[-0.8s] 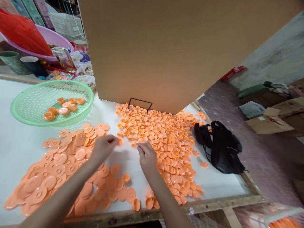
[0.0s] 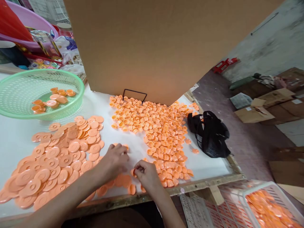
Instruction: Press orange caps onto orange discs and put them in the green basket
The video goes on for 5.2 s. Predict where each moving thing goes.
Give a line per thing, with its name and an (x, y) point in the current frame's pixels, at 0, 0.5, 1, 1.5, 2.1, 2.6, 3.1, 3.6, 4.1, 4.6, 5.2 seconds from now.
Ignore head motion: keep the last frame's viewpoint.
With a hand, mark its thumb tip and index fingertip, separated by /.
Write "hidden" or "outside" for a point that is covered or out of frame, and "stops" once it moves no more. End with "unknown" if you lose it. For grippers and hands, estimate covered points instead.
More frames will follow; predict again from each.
orange cap: (134, 172) (137, 158) (131, 158) (132, 157) (130, 160) hidden hidden hidden hidden hidden hidden
orange disc: hidden (114, 145) (114, 145) (114, 145) (114, 145) (114, 145) (127, 147) (124, 145) (127, 144) hidden hidden
orange cap: hidden hidden (124, 145) (124, 145) (124, 145) (132, 149) (134, 146) (127, 147) (127, 145) hidden hidden
orange disc: hidden hidden hidden hidden hidden hidden hidden hidden hidden (106, 146) (118, 145)
orange cap: hidden hidden hidden hidden hidden hidden hidden hidden hidden (133, 135) (136, 152)
left hand: (126, 167)/(129, 160) (131, 160)/(131, 157) (134, 162)/(131, 156) (129, 159)/(131, 157) (125, 154)/(126, 158) (106, 139)/(108, 136) (124, 148)/(127, 150) (123, 144)/(126, 143) (125, 143)/(126, 146) unknown
right hand: (138, 171)/(135, 172) (137, 156)/(135, 158) (132, 155)/(132, 159) (132, 155)/(134, 160) (134, 154)/(133, 159) (134, 147)/(130, 145) (136, 145)/(135, 146) (130, 144)/(130, 146) (129, 143)/(128, 145) (135, 133)/(134, 136) (138, 149)/(138, 151)

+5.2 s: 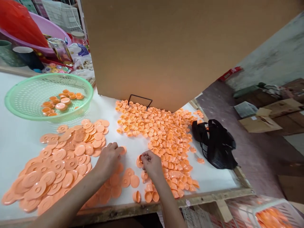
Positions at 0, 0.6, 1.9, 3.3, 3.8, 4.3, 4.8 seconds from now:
orange disc: (123, 151) (140, 158) (46, 92) hidden hidden hidden hidden
orange cap: (141, 158) (142, 159) (45, 93) hidden hidden hidden hidden
orange disc: hidden hidden hidden (132, 158) (134, 154) (56, 100) hidden
orange cap: hidden hidden (147, 174) (135, 157) (136, 155) (56, 100) hidden
orange disc: hidden hidden hidden hidden hidden (126, 163) (133, 163)
orange cap: hidden hidden hidden hidden hidden (150, 148) (145, 153)
left hand: (119, 154)/(123, 153) (140, 158)/(140, 162) (52, 96)/(40, 89) (129, 159)/(133, 159) (134, 156)/(134, 159) (67, 106)/(58, 98) (131, 165)/(133, 158)
right hand: (143, 156)/(142, 158) (144, 158)/(144, 160) (147, 176)/(143, 171) (137, 156)/(137, 156) (138, 156)/(136, 158) (150, 149)/(149, 151) (147, 155)/(146, 158)

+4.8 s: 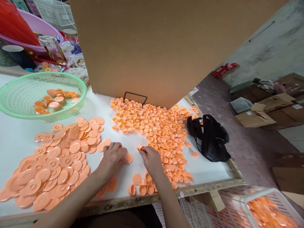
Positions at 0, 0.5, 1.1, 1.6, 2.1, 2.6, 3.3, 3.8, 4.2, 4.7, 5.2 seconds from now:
orange disc: (129, 158) (129, 157) (128, 157) (126, 157) (129, 154) (39, 95) hidden hidden hidden hidden hidden
orange cap: hidden hidden (138, 151) (129, 156) (130, 154) (39, 95) hidden hidden hidden hidden hidden
orange cap: (140, 148) (132, 146) (128, 145) (128, 145) (128, 145) (128, 145) (136, 157) (128, 155) (128, 154) (124, 154) (27, 97)
orange disc: hidden hidden hidden hidden hidden hidden hidden (124, 154) (127, 153) (124, 153) (27, 97)
left hand: (126, 160)/(128, 154) (127, 159)/(129, 152) (126, 158)/(127, 155) (125, 156)/(127, 157) (127, 155)/(127, 158) (48, 99)/(40, 94) (121, 154)/(121, 158) (126, 154)/(124, 158) (125, 153)/(128, 153) (121, 150)/(124, 150) (82, 111)/(83, 109)
right hand: (142, 150)/(140, 153) (136, 148)/(133, 143) (139, 149)/(136, 148) (132, 156)/(131, 158) (131, 155)/(132, 159) (129, 145)/(127, 144) (137, 157)/(135, 156) (132, 153)/(131, 155) (130, 153)/(129, 156) (130, 148)/(127, 151) (146, 152)/(144, 151)

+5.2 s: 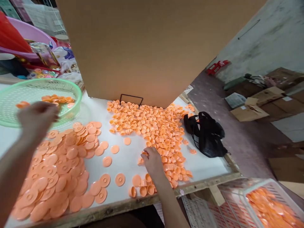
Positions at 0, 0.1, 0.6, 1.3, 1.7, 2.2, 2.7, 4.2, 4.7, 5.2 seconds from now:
orange disc: (23, 105) (37, 105) stops
orange disc: (115, 149) (115, 149) (127, 154) (125, 151) (126, 151) (125, 152) (122, 150) hidden hidden hidden
orange cap: (145, 154) (146, 154) (136, 153) (128, 153) (127, 152) (126, 153) (124, 152) hidden hidden hidden
orange disc: hidden hidden hidden hidden hidden (121, 166) (121, 166) (121, 166) (126, 153) (123, 154)
orange cap: hidden hidden hidden hidden hidden hidden hidden (137, 163) (136, 156) (125, 153)
left hand: (78, 116)/(80, 115) (104, 130)/(105, 129) (124, 159)/(127, 163) (125, 152)/(126, 154) (126, 152)/(126, 154) (122, 151)/(126, 153) (121, 152)/(125, 152) unknown
right hand: (145, 153)/(143, 152) (144, 155)/(143, 154) (135, 151)/(134, 149) (129, 153)/(129, 153) (130, 153)/(129, 154) (129, 152)/(130, 152) (126, 152)/(127, 153) (137, 166)/(134, 159) (136, 156)/(135, 152) (128, 151)/(127, 153)

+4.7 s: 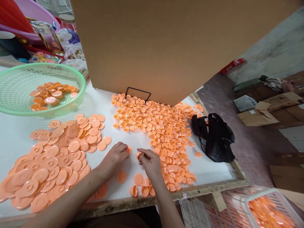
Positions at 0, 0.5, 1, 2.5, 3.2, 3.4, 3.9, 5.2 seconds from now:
orange cap: (139, 155) (128, 150) (131, 149) hidden hidden hidden hidden hidden
orange disc: (122, 177) (122, 177) (122, 177) (122, 176) (125, 159) (125, 159) (128, 156) (127, 160)
orange cap: hidden hidden hidden (134, 160) (128, 159) (127, 158) (129, 157) (129, 159)
left hand: (127, 153)/(128, 159) (125, 152)/(128, 151) (127, 151)/(130, 152) (120, 177)/(123, 173) (126, 159)/(125, 160) (126, 159)/(125, 159) (125, 157)/(127, 159) (123, 157)/(127, 160)
right hand: (140, 155)/(138, 150) (131, 149)/(129, 150) (132, 149)/(128, 150) (136, 161)/(132, 164) (133, 157)/(132, 159) (129, 156)/(130, 159) (131, 157)/(129, 159) (132, 158)/(132, 161)

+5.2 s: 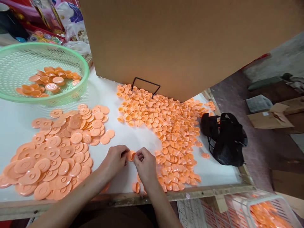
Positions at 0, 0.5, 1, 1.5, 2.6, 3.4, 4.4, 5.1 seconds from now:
orange disc: (131, 156) (131, 152) (131, 151) (16, 61) hidden hidden hidden hidden
orange cap: (133, 156) (132, 152) (132, 152) (16, 61) hidden hidden hidden hidden
orange disc: hidden hidden hidden (111, 154) (127, 151) (128, 150) (128, 167) hidden
orange cap: hidden hidden hidden (156, 160) (130, 151) (129, 153) (130, 174) hidden
left hand: (127, 153)/(131, 157) (131, 155)/(130, 154) (131, 154)/(129, 157) (44, 77)/(37, 75) (125, 152)/(126, 156) (127, 150)/(126, 154) (127, 172)/(131, 164) (78, 110)/(75, 108)
right hand: (136, 155)/(136, 157) (135, 154)/(134, 156) (134, 154)/(132, 156) (158, 157)/(152, 151) (134, 150)/(133, 153) (131, 150)/(131, 152) (134, 176)/(133, 169) (160, 167)/(157, 160)

